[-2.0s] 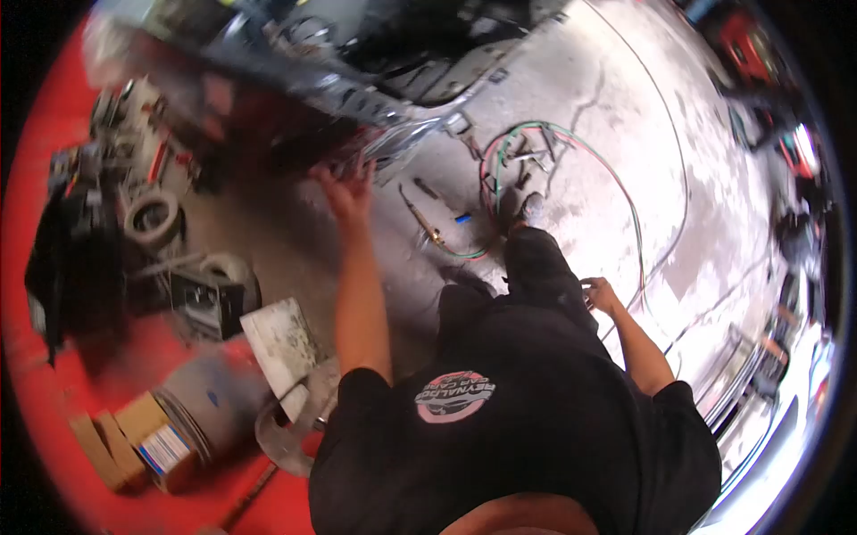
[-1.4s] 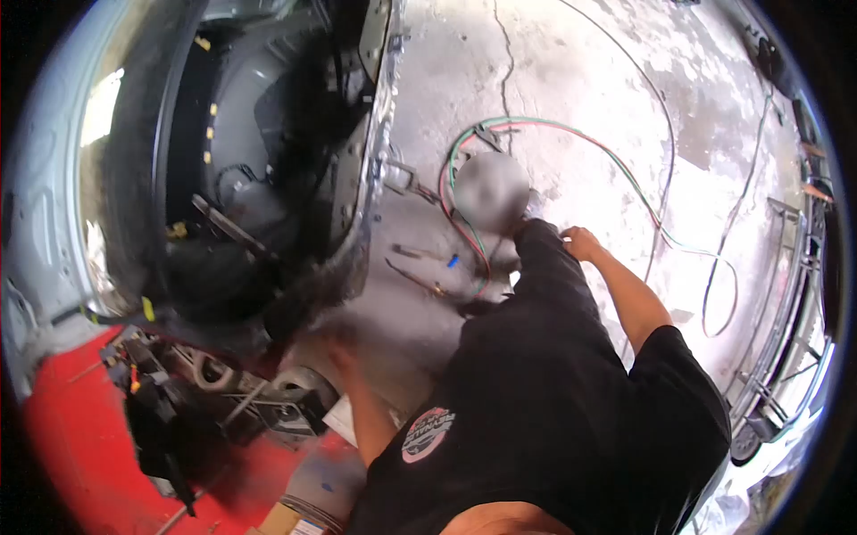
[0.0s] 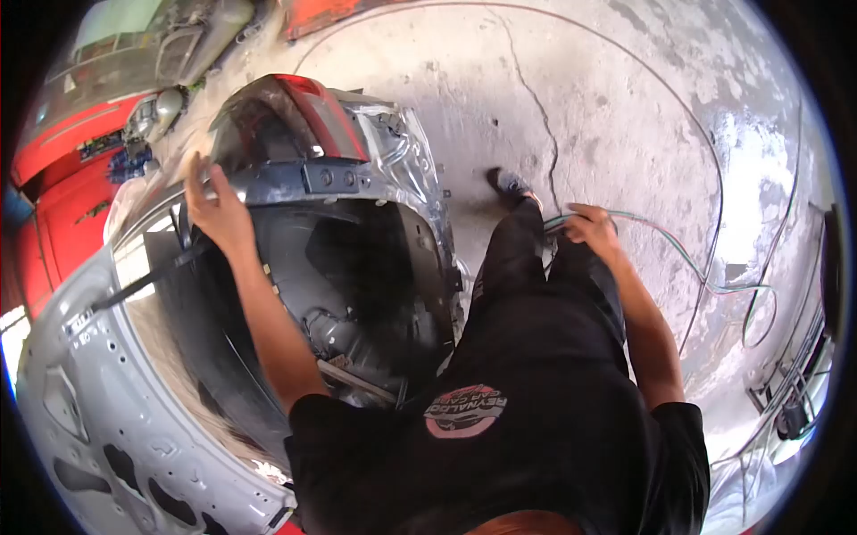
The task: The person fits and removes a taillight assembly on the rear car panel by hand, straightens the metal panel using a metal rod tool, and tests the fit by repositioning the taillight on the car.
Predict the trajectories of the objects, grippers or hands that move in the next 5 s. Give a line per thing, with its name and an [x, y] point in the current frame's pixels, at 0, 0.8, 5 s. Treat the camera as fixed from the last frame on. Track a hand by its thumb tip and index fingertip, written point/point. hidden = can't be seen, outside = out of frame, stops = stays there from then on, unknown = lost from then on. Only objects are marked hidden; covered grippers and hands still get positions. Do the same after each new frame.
red taillight assembly: [305, 118] [303, 117] [332, 125]
left hand: [216, 166]/[202, 154] [238, 124]/[225, 119] [354, 149]/[341, 135]
right hand: [574, 220]/[569, 210] [375, 136]/[349, 140] [293, 165]/[265, 186]

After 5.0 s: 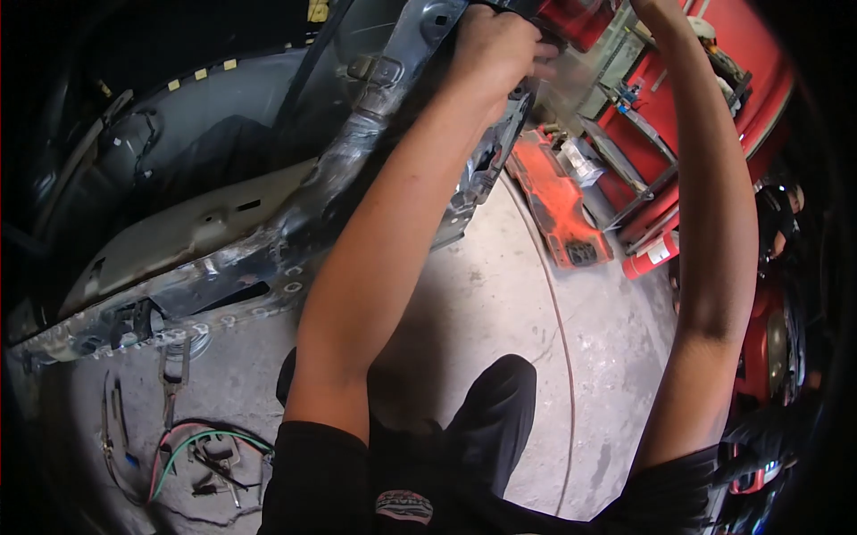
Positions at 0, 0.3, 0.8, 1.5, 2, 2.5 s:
left hand: [541, 27]/[553, 26] [536, 24]/[543, 16] [548, 23]/[544, 8] [536, 60]/[542, 36] [524, 68]/[520, 31] [536, 61]/[534, 41]

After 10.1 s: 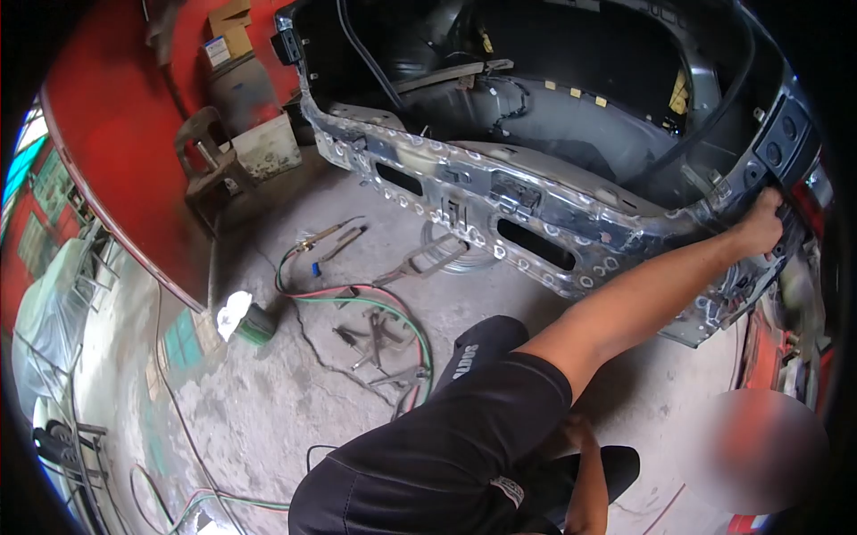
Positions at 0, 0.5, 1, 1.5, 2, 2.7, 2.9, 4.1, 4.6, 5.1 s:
left hand: [771, 226]/[780, 199] [773, 227]/[780, 201] [771, 226]/[779, 201] [776, 236]/[779, 213] [786, 236]/[790, 222] [791, 219]/[787, 213] [789, 223]/[786, 223] [752, 161]/[749, 151] [758, 168]/[762, 160] [747, 159]/[748, 150]
right hand: [563, 427]/[563, 420] [564, 425]/[563, 416] [562, 425]/[560, 417] [562, 423]/[562, 414] [566, 419]/[563, 408] [572, 418]/[570, 406] [570, 418]/[568, 407] [565, 420]/[562, 411] [558, 421]/[557, 411] [552, 454]/[546, 444]

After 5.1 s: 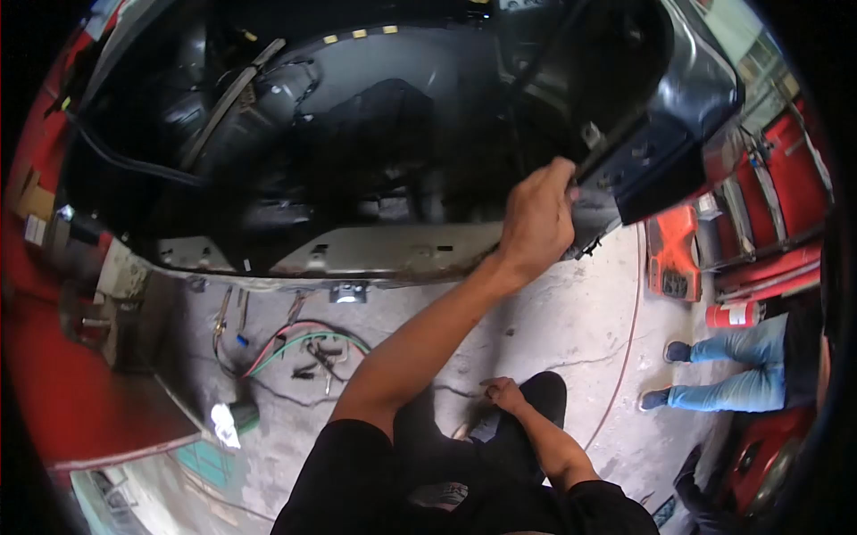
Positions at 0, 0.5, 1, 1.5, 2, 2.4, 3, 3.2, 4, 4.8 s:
left hand: [568, 191]/[571, 178] [421, 408]/[426, 376] outside/[337, 531] outside outside outside outside/[214, 533] [193, 527]/[198, 521] [163, 472]/[169, 467] [175, 429]/[178, 426]
right hand: [492, 391]/[484, 385] [561, 436]/[548, 426] [600, 475]/[575, 472] [509, 475]/[490, 471] [327, 508]/[323, 503] [325, 501]/[322, 497] [177, 440]/[177, 430] [211, 465]/[214, 453] [244, 491]/[240, 483] [289, 508]/[283, 489]

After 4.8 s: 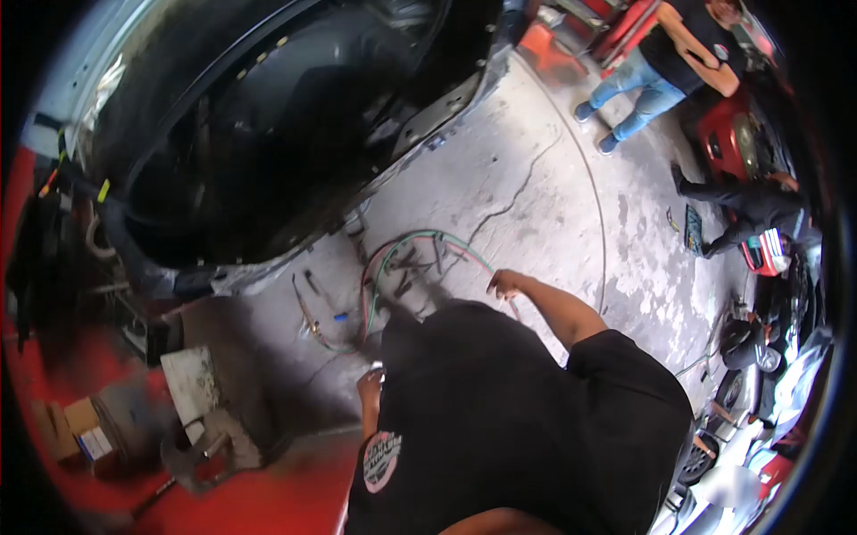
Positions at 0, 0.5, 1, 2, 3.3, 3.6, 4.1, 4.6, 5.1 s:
left hand: [381, 373]/[379, 371] [326, 352]/[327, 349] [343, 357]/[344, 354] [364, 349]/[364, 344] [356, 341]/[358, 340] [357, 342]/[360, 343] [357, 344]/[358, 343] [356, 344]/[358, 344] [364, 346]/[363, 343]
right hand: [502, 294]/[486, 293] [454, 296]/[441, 298] [455, 279]/[440, 282] [460, 252]/[453, 257] [454, 246]/[456, 257] [452, 246]/[454, 258] [458, 239]/[460, 254] [453, 241]/[457, 253] [449, 249]/[453, 260]

